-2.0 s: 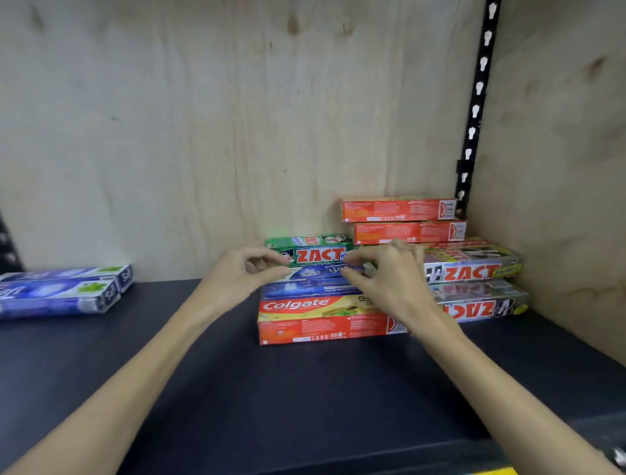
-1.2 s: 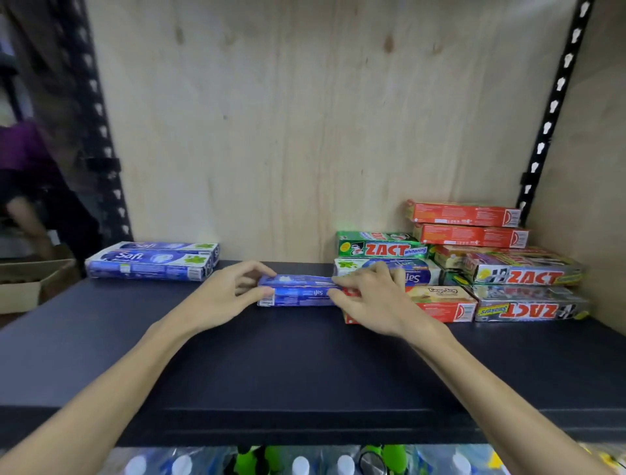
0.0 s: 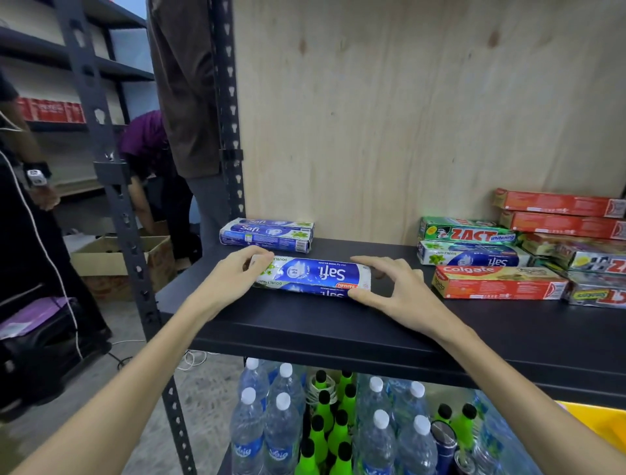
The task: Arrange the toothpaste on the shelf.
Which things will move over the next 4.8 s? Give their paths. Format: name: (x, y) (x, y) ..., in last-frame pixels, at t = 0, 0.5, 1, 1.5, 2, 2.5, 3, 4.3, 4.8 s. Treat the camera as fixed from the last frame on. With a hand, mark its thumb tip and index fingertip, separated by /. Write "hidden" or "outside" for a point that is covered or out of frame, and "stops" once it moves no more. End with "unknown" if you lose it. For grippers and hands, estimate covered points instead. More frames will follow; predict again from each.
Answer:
blue Safi toothpaste box: (313, 276) (336, 287) (311, 278) (267, 262) (258, 247) stops
left hand: (271, 256)/(276, 261) (294, 278)/(289, 269) (309, 310)/(300, 270) (224, 269)/(219, 253) (246, 252)/(212, 229) (246, 249)/(214, 226) (246, 247)/(226, 230) (394, 249)/(392, 235) (439, 259)/(426, 241)
right hand: (352, 290)/(354, 260) (350, 304)/(375, 301) (356, 292)/(351, 267) (305, 270)/(316, 262) (289, 257)/(305, 253) (287, 254)/(296, 239) (288, 253)/(295, 238) (463, 238)/(463, 241) (496, 255)/(489, 247)

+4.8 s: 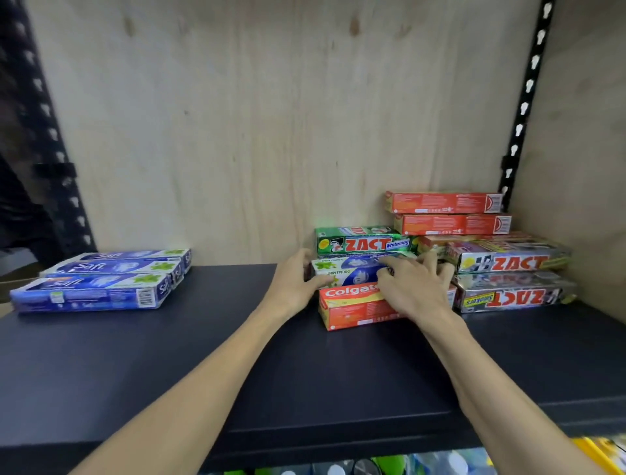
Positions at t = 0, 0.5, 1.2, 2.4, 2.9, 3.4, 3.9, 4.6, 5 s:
blue Safi toothpaste box: (360, 269) (234, 307) (121, 362) (81, 344) (74, 313) (73, 309) stops
left hand: (330, 278)/(317, 257) (177, 327)/(173, 303) (44, 377)/(35, 327) outside (39, 322)/outside (40, 319)/(12, 296) (42, 317)/(13, 293) (50, 319)/(13, 292) (46, 321)/outside
right hand: (386, 267)/(382, 257) (276, 287)/(276, 268) (161, 399)/(194, 345) (164, 340)/(181, 315) (104, 325)/(153, 292) (101, 323)/(149, 297) (96, 325)/(152, 303) (98, 328)/(145, 301) (99, 329)/(148, 297)

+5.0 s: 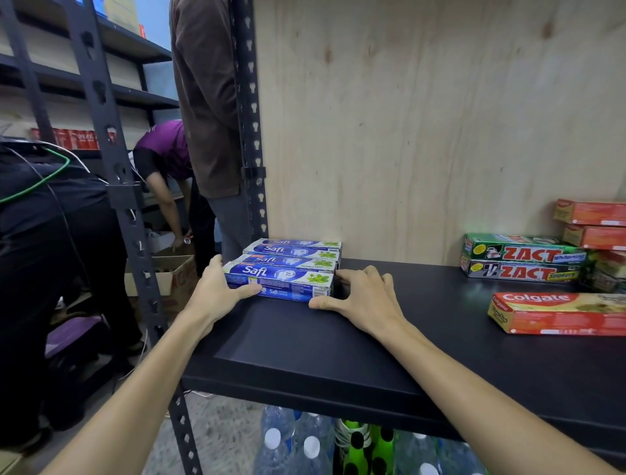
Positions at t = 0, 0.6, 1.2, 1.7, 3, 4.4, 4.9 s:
red and gold Colgate toothpaste box: (562, 313) (562, 313) (508, 307) (404, 280) (386, 258) (392, 251) (392, 251)
red and gold Colgate toothpaste box: (593, 213) (593, 213) (593, 213) (593, 213) (593, 213) (611, 212) (481, 297)
left hand: (261, 287)/(221, 255) (439, 299)/(414, 264) (502, 311)/(486, 282) (375, 273)/(373, 259) (372, 256)/(363, 233) (590, 206)/(560, 186) (457, 299)/(446, 272)
right hand: (309, 298)/(330, 279) (498, 315)/(515, 278) (600, 328)/(613, 297) (461, 291)/(459, 274) (427, 262)/(437, 243) outside (549, 304)/(581, 308)

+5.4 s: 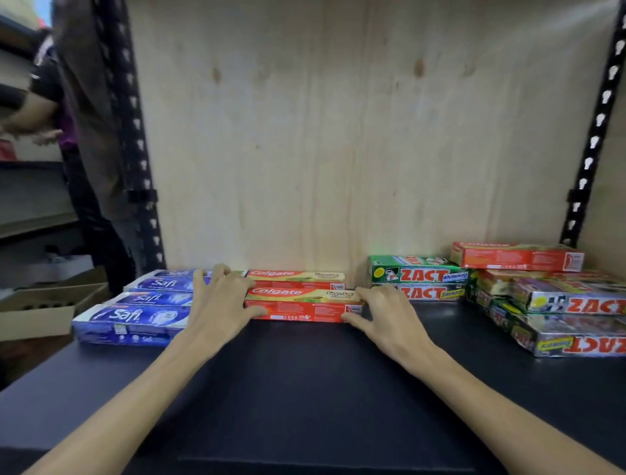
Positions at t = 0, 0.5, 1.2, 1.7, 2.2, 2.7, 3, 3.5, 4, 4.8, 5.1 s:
red and gold Colgate toothpaste box: (303, 304) (293, 296) (296, 296) (293, 291) stops
red and gold Colgate toothpaste box: (517, 258) (517, 258) (517, 258) (517, 258) (516, 256) (485, 281) (416, 344) (323, 335) (290, 311) stops
left hand: (271, 305)/(256, 287) (256, 302)/(243, 280) (278, 287)/(268, 270) (432, 281)/(414, 263) (485, 256)/(467, 249) (442, 289)/(421, 267) (370, 359)/(357, 331) (277, 340)/(263, 316) (254, 314)/(236, 292) (257, 307)/(238, 280) (255, 307)/(236, 280)
right hand: (343, 310)/(354, 299) (328, 303)/(338, 286) (349, 295)/(369, 277) (523, 266)/(545, 258) (543, 257)/(579, 246) (528, 292)/(556, 274) (466, 349)/(492, 331) (370, 343)/(386, 335) (330, 321)/(344, 309) (328, 318)/(341, 282) (328, 318)/(339, 286)

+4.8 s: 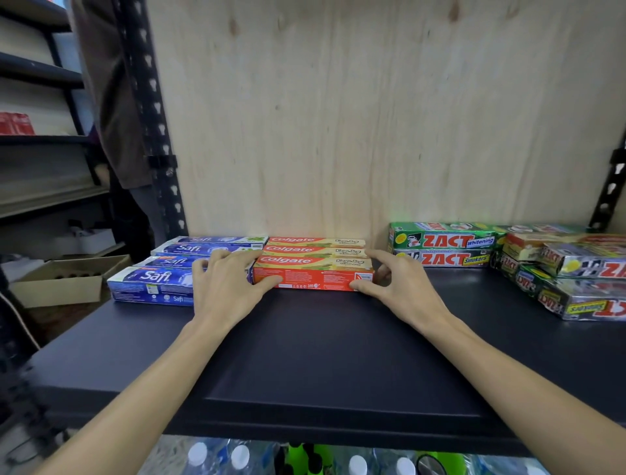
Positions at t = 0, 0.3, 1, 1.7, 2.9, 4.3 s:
red and gold Colgate toothpaste box: (540, 243) (540, 243) (540, 243) (540, 243) (490, 265) (413, 385)
left hand: (280, 270)/(260, 244) (278, 270)/(258, 245) (273, 271)/(256, 246) (450, 285)/(428, 253) (468, 272)/(456, 244) (442, 408)/(427, 381)
right hand: (351, 281)/(363, 247) (351, 281)/(361, 250) (357, 278)/(361, 266) (518, 282)/(533, 263) (518, 272)/(540, 247) (460, 458)/(448, 427)

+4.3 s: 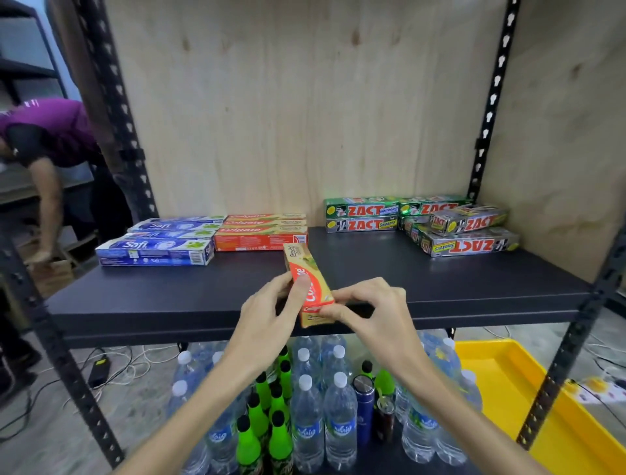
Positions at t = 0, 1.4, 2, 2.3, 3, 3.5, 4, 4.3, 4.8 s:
red and gold Colgate toothpaste box: (308, 282) (260, 245) stops
left hand: (311, 280)/(312, 276) (227, 255)/(215, 229) (216, 261)/(208, 232) (209, 258)/(208, 232) (214, 256)/(211, 231) (219, 251)/(216, 228) (223, 253)/(217, 227) (267, 232)/(264, 223) (334, 214)/(328, 203)
right hand: (324, 307)/(324, 299) (289, 253)/(293, 238) (291, 253)/(294, 234) (293, 254)/(295, 235) (291, 254)/(297, 235) (290, 250)/(292, 237) (292, 247)/(294, 240) (341, 232)/(349, 227) (380, 221)/(388, 195)

